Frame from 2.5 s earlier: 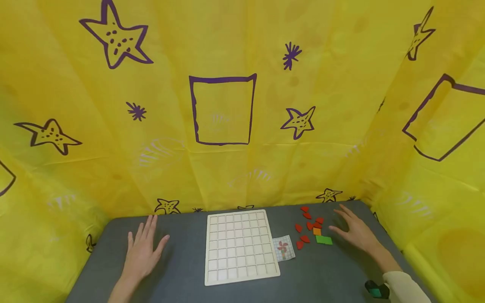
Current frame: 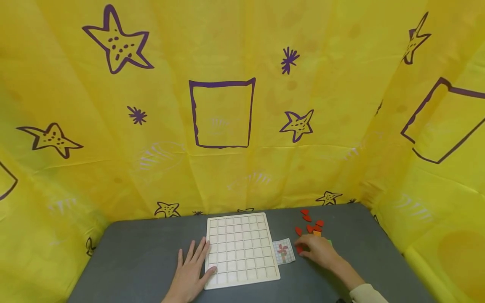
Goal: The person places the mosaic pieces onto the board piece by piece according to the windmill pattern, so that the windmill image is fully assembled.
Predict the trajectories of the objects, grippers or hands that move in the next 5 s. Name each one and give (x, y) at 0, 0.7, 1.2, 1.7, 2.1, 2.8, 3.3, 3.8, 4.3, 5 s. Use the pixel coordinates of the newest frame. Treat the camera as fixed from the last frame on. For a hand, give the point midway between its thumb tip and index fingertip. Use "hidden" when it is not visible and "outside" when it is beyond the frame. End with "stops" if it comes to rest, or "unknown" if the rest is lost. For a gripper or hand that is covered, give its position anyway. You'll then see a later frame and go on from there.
red quarter-circle mosaic piece: (299, 250) (299, 250) (301, 250) (301, 245) (297, 237) (289, 230) (276, 226) (262, 224) (250, 225) (237, 228)
right hand: (296, 253) (296, 254) (297, 255) (297, 252) (294, 242) (285, 231) (273, 227) (261, 222) (249, 223) (236, 227)

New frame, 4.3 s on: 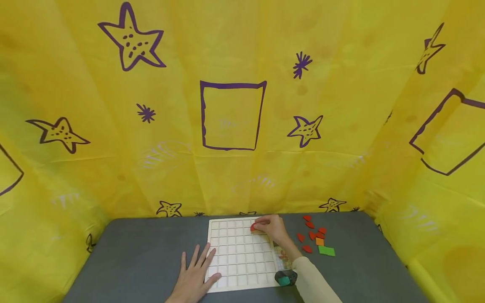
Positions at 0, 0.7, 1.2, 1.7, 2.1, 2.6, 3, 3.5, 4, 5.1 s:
red quarter-circle mosaic piece: (253, 228) (239, 231) stops
right hand: (252, 226) (238, 230) (238, 233) (241, 229) (251, 226) (275, 223) (287, 226) (297, 231) (300, 237) (297, 240)

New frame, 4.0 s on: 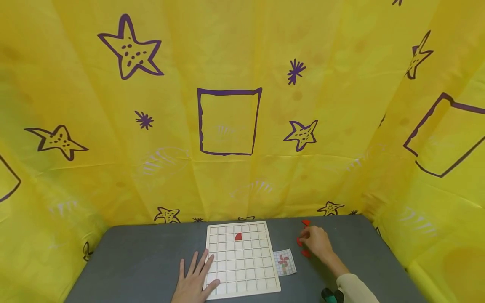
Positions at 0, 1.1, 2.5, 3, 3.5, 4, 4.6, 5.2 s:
red quarter-circle mosaic piece: (299, 242) (298, 240) (295, 233) (288, 233) (281, 231) (273, 230) (257, 238) (245, 244)
right hand: (299, 241) (296, 244) (294, 234) (286, 233) (279, 231) (270, 232) (257, 238) (242, 244)

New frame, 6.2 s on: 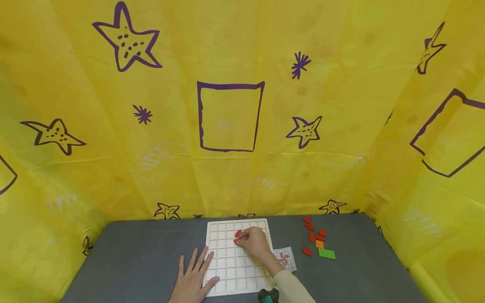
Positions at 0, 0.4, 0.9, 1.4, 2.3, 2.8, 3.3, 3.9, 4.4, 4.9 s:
red quarter-circle mosaic piece: (307, 252) (307, 252) (307, 252) (307, 252) (307, 252) (307, 252) (307, 252) (308, 252) (305, 244) (305, 239)
right hand: (234, 244) (235, 243) (240, 240) (258, 234) (280, 241) (295, 249) (303, 255) (305, 254) (302, 250) (298, 242)

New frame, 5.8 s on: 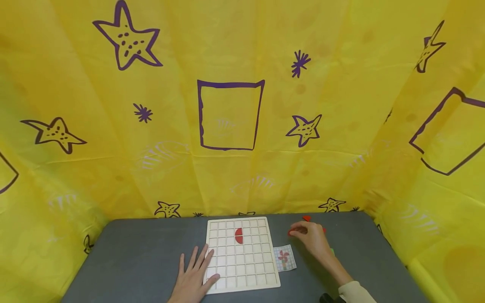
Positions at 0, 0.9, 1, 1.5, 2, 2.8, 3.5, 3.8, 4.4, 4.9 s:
red quarter-circle mosaic piece: (293, 233) (274, 230) (270, 231) (262, 233) (253, 237) (248, 240) stops
right hand: (288, 233) (271, 229) (269, 229) (259, 230) (250, 234) (245, 240) (246, 240) (245, 240) (253, 234) (272, 228)

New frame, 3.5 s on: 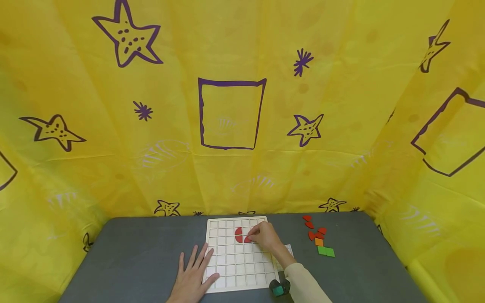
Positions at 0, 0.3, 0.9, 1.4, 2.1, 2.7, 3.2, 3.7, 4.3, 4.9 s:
right hand: (246, 240) (245, 239) (253, 234) (272, 228) (295, 228) (310, 233) (306, 238) (305, 239) (307, 240) (303, 238)

